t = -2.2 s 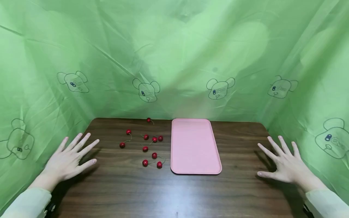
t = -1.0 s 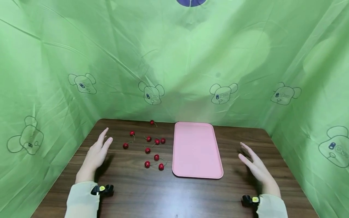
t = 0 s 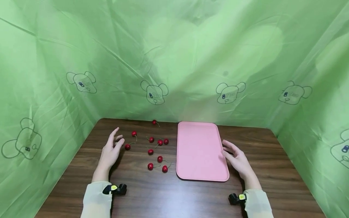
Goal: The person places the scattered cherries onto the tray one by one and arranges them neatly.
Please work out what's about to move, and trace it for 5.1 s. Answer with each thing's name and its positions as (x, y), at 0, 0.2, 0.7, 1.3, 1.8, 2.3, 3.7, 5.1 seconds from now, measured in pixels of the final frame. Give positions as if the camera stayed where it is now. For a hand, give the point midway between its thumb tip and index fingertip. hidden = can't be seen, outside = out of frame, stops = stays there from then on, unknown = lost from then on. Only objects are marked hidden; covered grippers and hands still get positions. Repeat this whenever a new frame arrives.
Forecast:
red cherry: (128, 147) (128, 147) (128, 147) (128, 146) (129, 147) (129, 147) (129, 147) (151, 134)
left hand: (118, 133) (119, 136) (123, 140) (125, 145) (126, 146) (127, 147) (127, 148) (150, 135)

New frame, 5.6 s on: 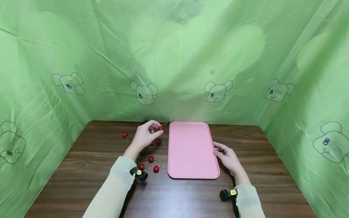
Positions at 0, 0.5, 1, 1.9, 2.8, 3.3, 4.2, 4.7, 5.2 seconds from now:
red cherry: (160, 128) (180, 123) (194, 129) (204, 136) (205, 138) stops
left hand: (160, 129) (180, 124) (195, 129) (205, 136) (205, 139) (204, 136) (186, 128) (157, 125) (124, 132)

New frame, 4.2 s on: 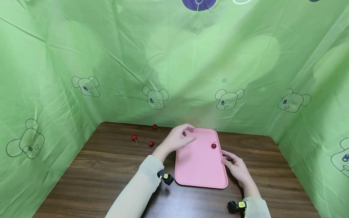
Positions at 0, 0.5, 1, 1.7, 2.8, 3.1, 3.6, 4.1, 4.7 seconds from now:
left hand: (195, 134) (166, 129) (134, 135) (130, 137) (132, 140) (132, 141) (134, 144) stops

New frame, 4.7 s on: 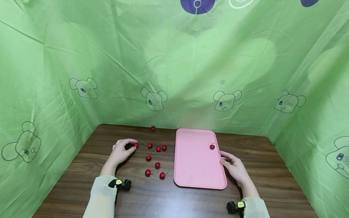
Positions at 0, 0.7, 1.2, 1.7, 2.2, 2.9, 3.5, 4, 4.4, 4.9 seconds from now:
red cherry: (136, 145) (136, 145) (136, 146) (135, 144) (135, 141) (152, 134) (173, 128) (188, 131) (194, 135) (200, 142)
left hand: (134, 145) (136, 147) (135, 147) (134, 145) (135, 142) (151, 134) (173, 129) (188, 133) (194, 137) (201, 143)

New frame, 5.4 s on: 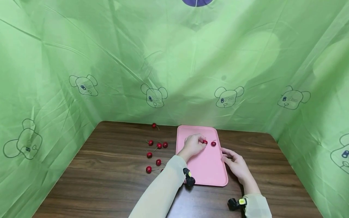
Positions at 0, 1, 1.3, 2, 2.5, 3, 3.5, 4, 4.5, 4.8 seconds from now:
left hand: (206, 142) (207, 143) (207, 144) (206, 144) (200, 138) (183, 135) (161, 133) (150, 138) (148, 141) (148, 143)

